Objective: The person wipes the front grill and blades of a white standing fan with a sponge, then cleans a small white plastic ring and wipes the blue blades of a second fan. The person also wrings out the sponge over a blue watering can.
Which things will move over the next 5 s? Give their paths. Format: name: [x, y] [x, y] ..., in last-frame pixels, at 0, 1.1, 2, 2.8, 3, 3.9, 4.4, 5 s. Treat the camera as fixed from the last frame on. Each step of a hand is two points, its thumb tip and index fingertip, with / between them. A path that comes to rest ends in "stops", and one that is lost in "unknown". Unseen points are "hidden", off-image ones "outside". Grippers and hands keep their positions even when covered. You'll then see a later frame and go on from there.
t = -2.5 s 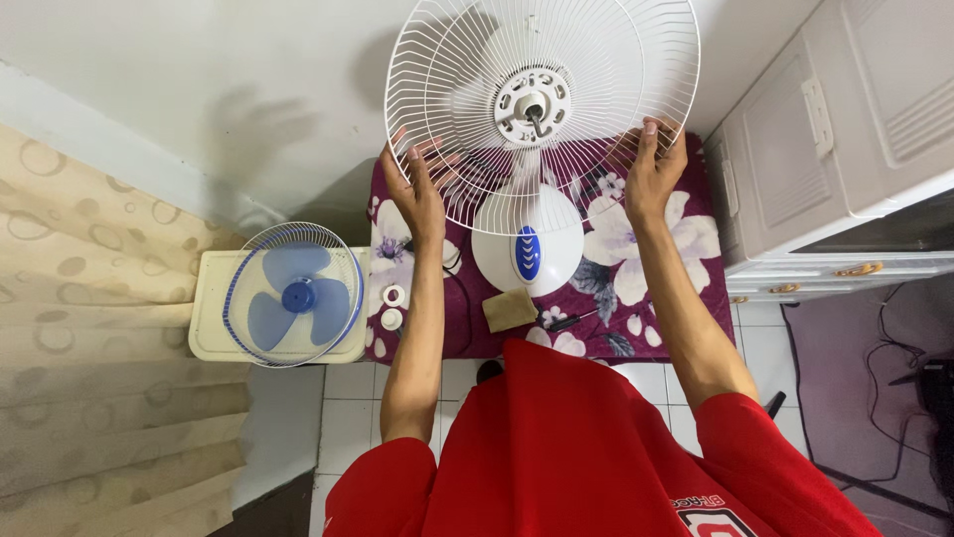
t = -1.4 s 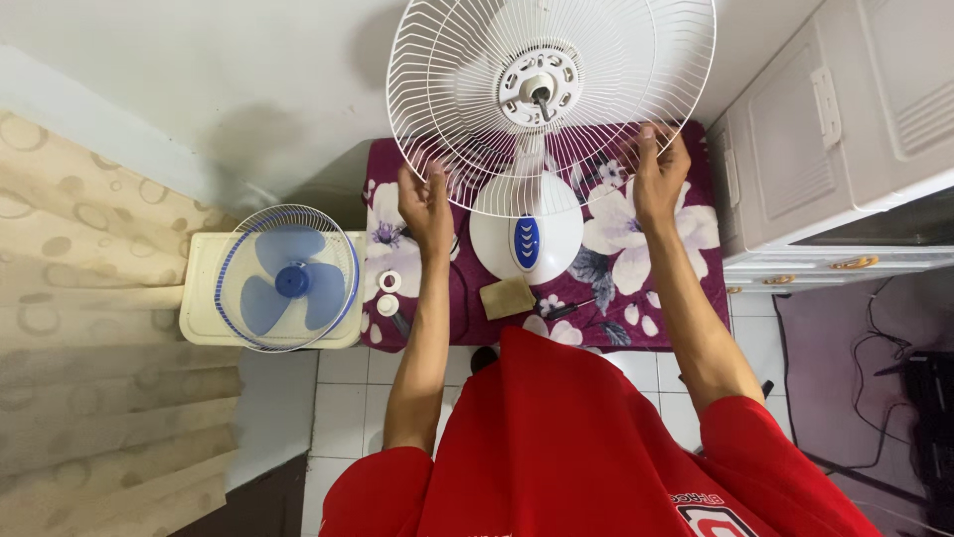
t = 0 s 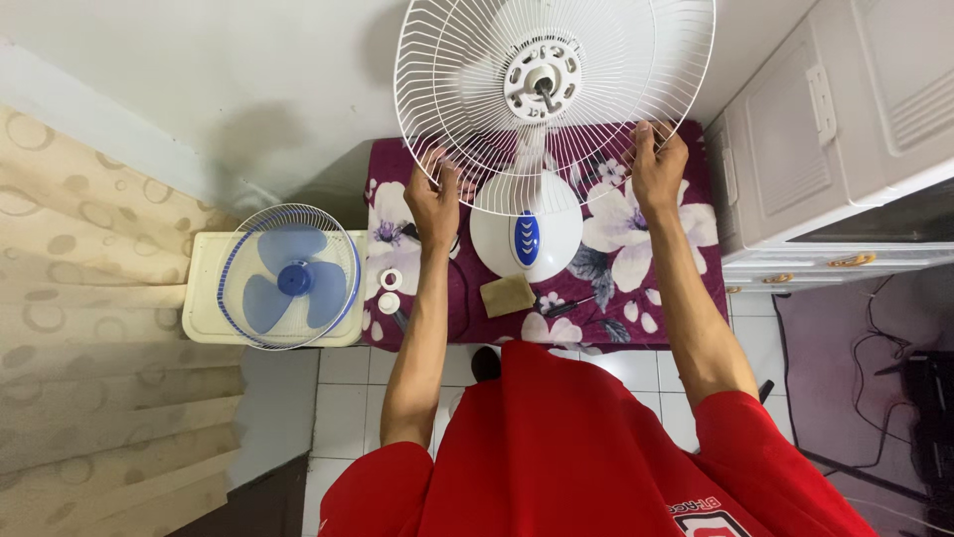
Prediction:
white wire fan grill: [547, 73] [544, 75] [542, 77] [526, 127] stops
small white plastic ring: [391, 279] [391, 279] [391, 279] [391, 279] [391, 279] [404, 277] [445, 299] [464, 296]
left hand: [449, 161]/[444, 146] [431, 134]/[382, 102] [436, 139]/[376, 115] [410, 315]/[405, 308] [399, 330]/[393, 325] [413, 286]/[394, 271] [449, 311]/[439, 288] [462, 299]/[458, 286]
right hand: [642, 118]/[630, 135] [640, 122]/[678, 87] [639, 127]/[673, 99] [538, 281]/[535, 274] [495, 313]/[490, 306] [439, 327]/[435, 315] [450, 297]/[448, 289] [508, 294]/[507, 283]

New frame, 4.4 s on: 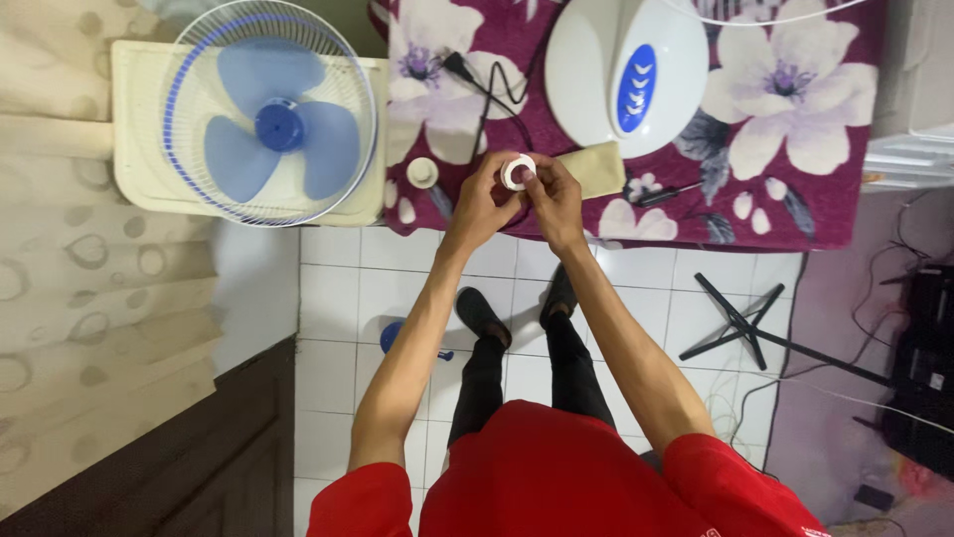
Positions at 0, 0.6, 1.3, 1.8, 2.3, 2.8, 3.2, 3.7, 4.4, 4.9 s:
small white plastic ring: [517, 173] [545, 173] [715, 195] [775, 196] [735, 230] [738, 213] [755, 226] [745, 202] [759, 199] [718, 184]
beige sponge: [592, 172] [587, 186] [759, 189] [808, 212] [782, 213] [780, 238] [797, 235] [776, 199] [808, 197] [763, 210]
left hand: [522, 193]/[513, 155] [543, 178]/[536, 155] [722, 214]/[705, 163] [778, 233]/[762, 170] [730, 247]/[722, 203] [730, 233]/[719, 165] [747, 236]/[742, 166] [746, 220]/[734, 160] [734, 206]/[731, 149] [709, 202]/[691, 145]
right hand: [526, 172]/[522, 158] [605, 178]/[611, 161] [748, 226]/[772, 196] [829, 242]/[866, 176] [779, 243]/[821, 199] [783, 273]/[828, 194] [793, 264]/[819, 215] [777, 246]/[810, 202] [790, 244]/[871, 172] [739, 258]/[809, 230]

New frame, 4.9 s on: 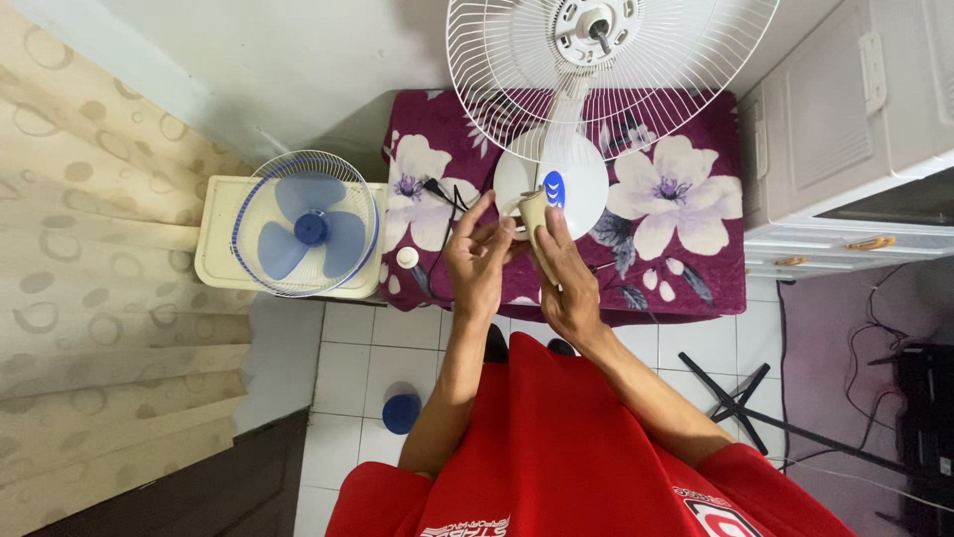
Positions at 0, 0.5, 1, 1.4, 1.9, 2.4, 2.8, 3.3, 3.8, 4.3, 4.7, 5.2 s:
small white plastic ring: [517, 218] [520, 219] [529, 229] [508, 208] [528, 208] [523, 223] [529, 225] [530, 218] [528, 223] [544, 226] [533, 222] [535, 218]
beige sponge: [537, 227] [544, 226] [543, 213] [536, 199] [558, 205] [543, 213] [549, 213] [555, 219] [550, 216] [573, 211] [561, 222] [565, 213]
left hand: [507, 224]/[502, 201] [518, 230]/[511, 211] [524, 235]/[518, 208] [513, 220]/[504, 194] [518, 222]/[510, 202] [511, 227]/[506, 203] [515, 228]/[517, 202] [516, 224]/[516, 201] [516, 225]/[517, 202] [532, 232]/[538, 211] [530, 224]/[524, 198] [527, 229]/[524, 203]
right hand: [539, 255]/[538, 227] [546, 254]/[545, 217] [555, 240]/[552, 197] [539, 247]/[528, 211] [555, 220]/[560, 177] [550, 239]/[548, 199] [564, 240]/[552, 193] [552, 243]/[554, 206] [565, 244]/[551, 202] [582, 235]/[583, 199] [567, 243]/[565, 210] [563, 235]/[572, 198]

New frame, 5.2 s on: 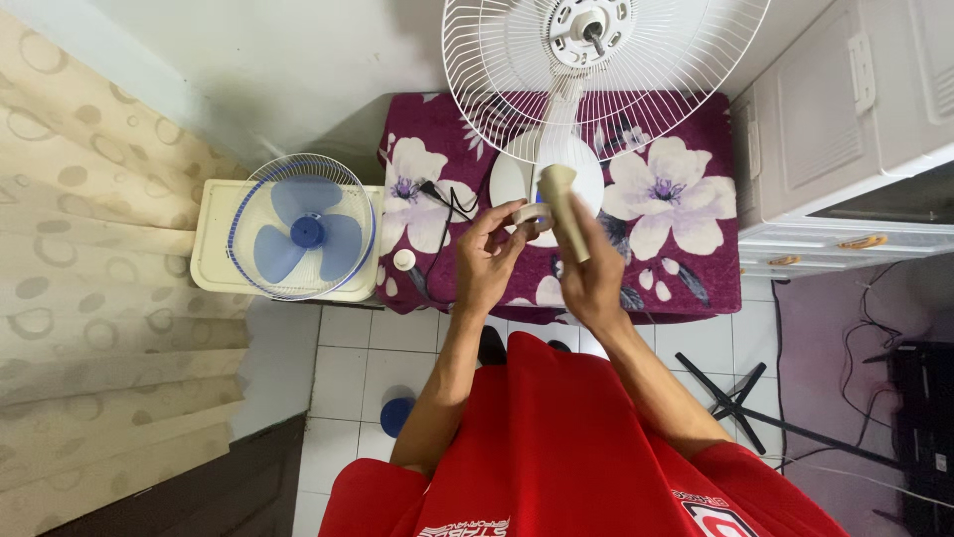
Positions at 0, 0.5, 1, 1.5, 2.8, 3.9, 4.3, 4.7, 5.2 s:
beige sponge: [563, 212] [544, 208] [561, 224] [562, 208] [546, 204] [570, 203] [559, 217] [546, 206] [543, 216]
left hand: [526, 228]/[522, 202] [536, 231]/[535, 215] [530, 220]/[528, 191] [537, 229]/[535, 204] [520, 214]/[517, 216] [518, 213]/[518, 199] [526, 215]/[529, 198] [539, 231]/[547, 222] [530, 218]/[543, 218]
right hand: [562, 234]/[571, 197] [560, 239]/[543, 223] [567, 243]/[566, 212] [576, 227]/[574, 192] [549, 245]/[539, 214] [582, 229]/[583, 191] [566, 240]/[567, 200] [552, 238]/[545, 208] [548, 235]/[544, 203]

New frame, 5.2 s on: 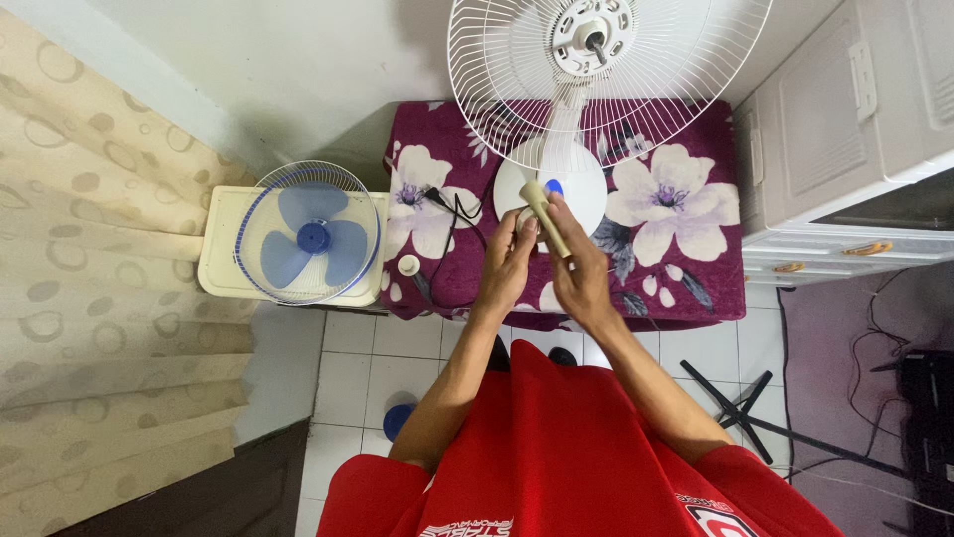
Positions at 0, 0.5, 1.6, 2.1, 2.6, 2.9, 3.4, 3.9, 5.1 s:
small white plastic ring: [528, 221] [546, 221] [546, 230] [550, 215] [551, 211] [555, 219] [540, 222] [551, 218] [557, 214]
beige sponge: [544, 218] [562, 212] [552, 209] [576, 217] [577, 217] [574, 212] [554, 214] [570, 214] [579, 224]
left hand: [531, 221]/[545, 221] [542, 229]/[542, 212] [543, 234]/[539, 217] [539, 224]/[539, 209] [539, 219]/[538, 211] [551, 228]/[548, 205] [538, 228]/[546, 208] [539, 224]/[545, 212] [549, 222]/[547, 205]
right hand: [549, 237]/[545, 205] [564, 236]/[568, 201] [564, 236]/[558, 209] [586, 241]/[586, 202] [584, 248]/[589, 205] [575, 237]/[583, 198] [571, 252]/[560, 214] [573, 243]/[580, 207] [576, 258]/[589, 219]

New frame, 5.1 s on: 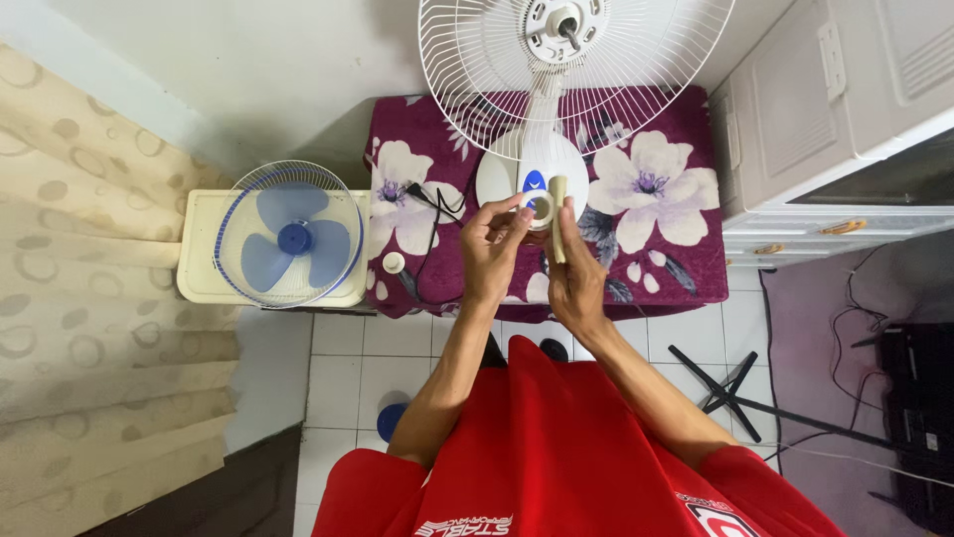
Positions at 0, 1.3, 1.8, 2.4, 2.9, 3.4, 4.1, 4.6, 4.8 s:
white wire fan grill: [566, 28] [566, 28] [566, 28] [566, 28] [566, 28] [566, 28] outside outside outside
small white plastic ring: [537, 207] [546, 208] [522, 223] [485, 249] [485, 255] [502, 245] [578, 122] [661, 2] [655, 2]
beige sponge: [558, 216] [576, 207] [565, 237] [506, 268] [501, 251] stops
left hand: [528, 215]/[526, 198] [552, 223]/[543, 197] [520, 232]/[513, 219] [477, 253]/[477, 246] [478, 257]/[475, 250] [496, 242]/[496, 233] [469, 106]/[417, 78] [430, 37]/[421, 11] [426, 16]/outside
right hand: [557, 250]/[567, 211] [572, 245]/[567, 210] [580, 243]/[575, 221] [517, 267]/[515, 252] [513, 261]/[515, 239] [501, 260]/[508, 230] [567, 146]/[593, 108] [632, 21]/outside [624, 18]/outside

